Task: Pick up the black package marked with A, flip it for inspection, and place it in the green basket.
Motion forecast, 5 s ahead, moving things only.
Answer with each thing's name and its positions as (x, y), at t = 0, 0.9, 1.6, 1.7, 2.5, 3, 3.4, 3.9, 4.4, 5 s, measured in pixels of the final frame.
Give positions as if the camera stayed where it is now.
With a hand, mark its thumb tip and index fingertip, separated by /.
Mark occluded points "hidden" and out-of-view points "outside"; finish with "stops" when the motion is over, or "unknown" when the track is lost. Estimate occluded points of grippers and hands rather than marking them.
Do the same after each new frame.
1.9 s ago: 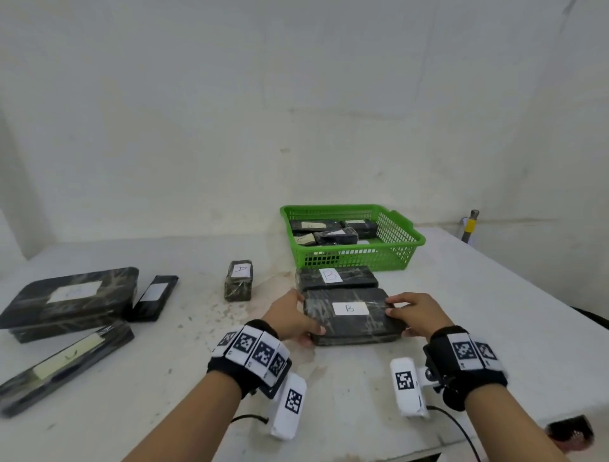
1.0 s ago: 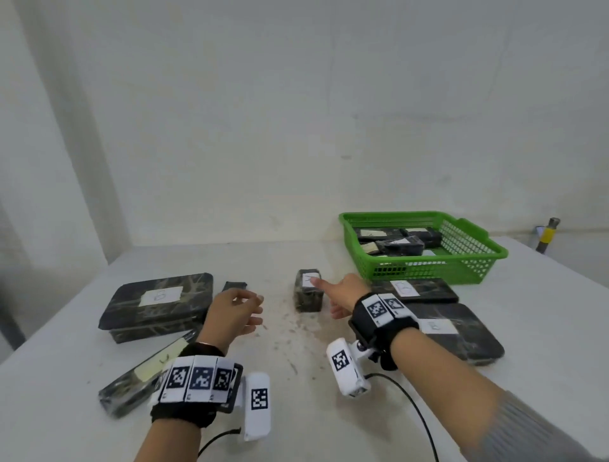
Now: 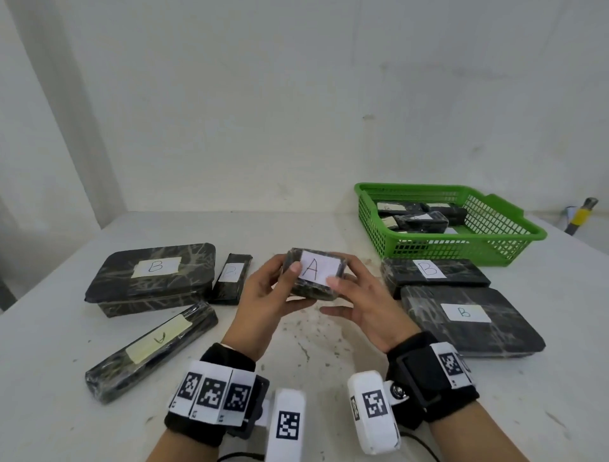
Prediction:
small black package marked A: (315, 273) (322, 279) (321, 279) (321, 279) (322, 276) (316, 283) (319, 286) (319, 287) (320, 284) (315, 274)
left hand: (300, 266)/(309, 261) (305, 264)/(317, 264) (303, 267)/(312, 268) (307, 272)/(313, 268) (302, 271)/(311, 271) (300, 268)/(297, 287) (303, 272)/(312, 271) (307, 272)/(308, 280) (307, 270)/(308, 275) (300, 269)/(301, 250)
right hand: (322, 281)/(322, 259) (350, 262)/(330, 269) (336, 273)/(326, 266) (338, 272)/(325, 263) (331, 280)/(325, 259) (330, 279)/(322, 274) (342, 269)/(328, 278) (337, 272)/(325, 280) (338, 271)/(332, 262) (335, 279)/(328, 246)

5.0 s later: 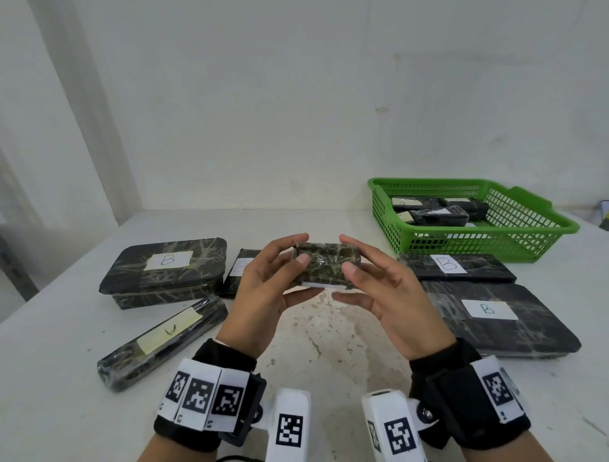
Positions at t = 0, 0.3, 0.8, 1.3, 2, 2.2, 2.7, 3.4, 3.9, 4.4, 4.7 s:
small black package marked A: (325, 265) (323, 277) (330, 285) (336, 283) (326, 265) (326, 269) (323, 273) (332, 274) (328, 270) (324, 265) (323, 265)
left hand: (310, 259)/(311, 240) (309, 249)/(307, 272) (325, 259)/(320, 273) (327, 268)/(327, 271) (313, 271)/(314, 242) (320, 272)/(317, 245) (312, 269)/(314, 256) (317, 270)/(321, 252) (306, 262)/(316, 244) (303, 257)/(310, 244) (301, 257)/(310, 241)
right hand: (347, 269)/(339, 236) (347, 266)/(330, 252) (347, 265)/(343, 271) (342, 271)/(346, 275) (346, 267)/(337, 241) (344, 272)/(337, 242) (342, 276)/(333, 249) (345, 267)/(347, 255) (353, 263)/(340, 246) (344, 270)/(345, 230) (347, 264)/(339, 238)

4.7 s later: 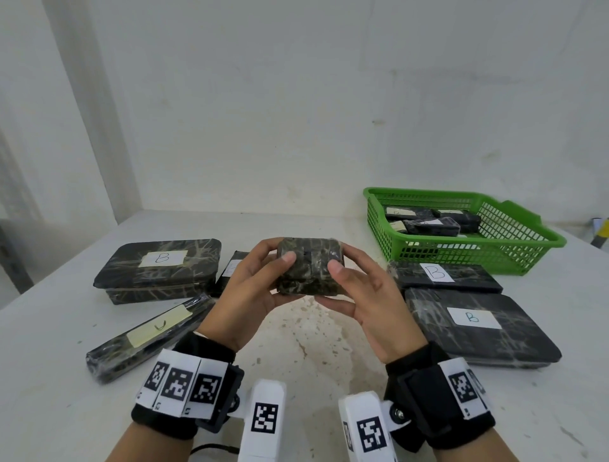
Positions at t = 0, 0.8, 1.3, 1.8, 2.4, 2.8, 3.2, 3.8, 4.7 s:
small black package marked A: (310, 266) (310, 281) (316, 287) (323, 292) (318, 285) (309, 275) (305, 277) (305, 283) (308, 268)
left hand: (289, 257)/(299, 243) (293, 257)/(311, 269) (301, 259)/(320, 280) (306, 260)/(325, 282) (303, 268)/(318, 269) (301, 261)/(307, 263) (296, 253)/(306, 260) (293, 256)/(304, 269) (290, 258)/(296, 241)
right hand: (333, 266)/(328, 241) (330, 259)/(333, 275) (337, 260)/(338, 283) (328, 269)/(347, 287) (327, 268)/(341, 278) (325, 275)/(324, 256) (327, 274)/(322, 255) (333, 266)/(320, 273) (330, 271)/(326, 243)

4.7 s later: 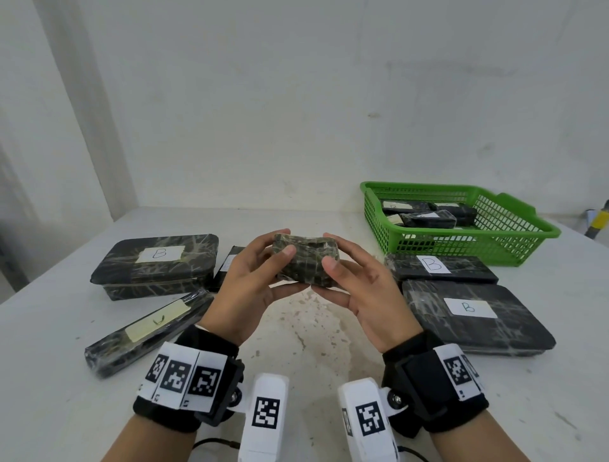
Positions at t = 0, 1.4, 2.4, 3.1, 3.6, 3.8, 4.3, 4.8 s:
small black package marked A: (305, 260) (309, 272) (314, 278) (316, 267) (311, 260) (311, 256) (307, 262) (316, 262)
left hand: (288, 250)/(294, 234) (292, 251)/(294, 254) (312, 269)/(298, 265) (308, 266)/(303, 249) (297, 261)/(299, 240) (295, 261)/(298, 232) (313, 265)/(299, 238) (304, 259)/(303, 239)
right hand: (328, 263)/(323, 236) (333, 258)/(326, 261) (326, 261)/(325, 263) (325, 264)/(329, 253) (331, 260)/(327, 240) (340, 253)/(337, 227) (316, 274)/(324, 234) (338, 253)/(315, 242)

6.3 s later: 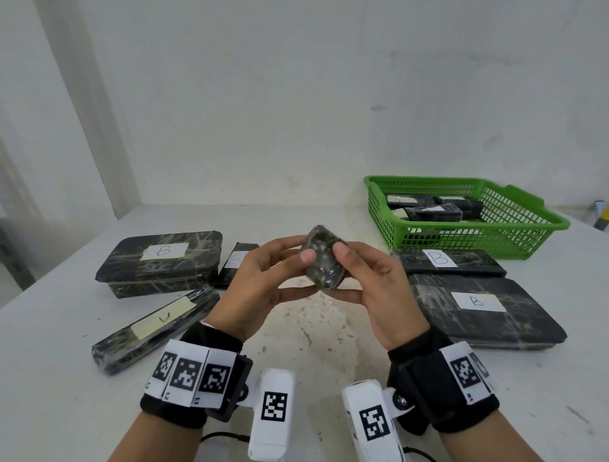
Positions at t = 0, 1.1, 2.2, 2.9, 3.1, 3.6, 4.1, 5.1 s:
small black package marked A: (324, 257) (328, 260) (328, 267) (327, 277) (327, 278) (328, 274) (321, 263) (337, 277)
left hand: (314, 254)/(314, 242) (321, 259)/(317, 246) (312, 257)/(325, 256) (323, 261)/(330, 268) (320, 263)/(328, 271) (315, 253)/(326, 261) (308, 249)/(319, 249) (318, 260)/(316, 244)
right hand: (341, 249)/(322, 247) (323, 275)/(348, 223) (345, 247)/(324, 249) (336, 253)/(326, 261) (337, 253)/(326, 261) (336, 254)/(324, 258) (334, 257)/(323, 244) (349, 247)/(327, 259)

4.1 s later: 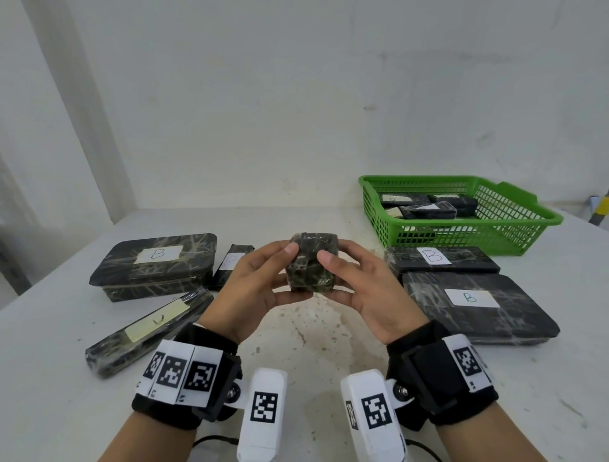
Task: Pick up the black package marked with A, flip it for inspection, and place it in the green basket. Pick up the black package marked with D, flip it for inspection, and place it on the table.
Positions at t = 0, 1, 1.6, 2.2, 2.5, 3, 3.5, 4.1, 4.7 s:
small black package marked A: (312, 262) (329, 276) (328, 236) (477, 189) (481, 171) (471, 195) (472, 204) (469, 209) (469, 209)
left hand: (298, 248)/(311, 248) (309, 259)/(307, 244) (306, 217)/(307, 216) (389, 211)/(380, 208) (387, 211)/(371, 194) (385, 214)/(377, 188) (387, 212)/(379, 186) (386, 214)/(379, 187) (380, 220)/(369, 207)
right hand: (324, 255)/(314, 243) (340, 245)/(319, 258) (348, 232)/(339, 229) (498, 176)/(489, 184) (492, 157)/(488, 170) (477, 185)/(489, 190) (488, 201)/(497, 198) (490, 211)/(488, 212) (479, 179)/(473, 181)

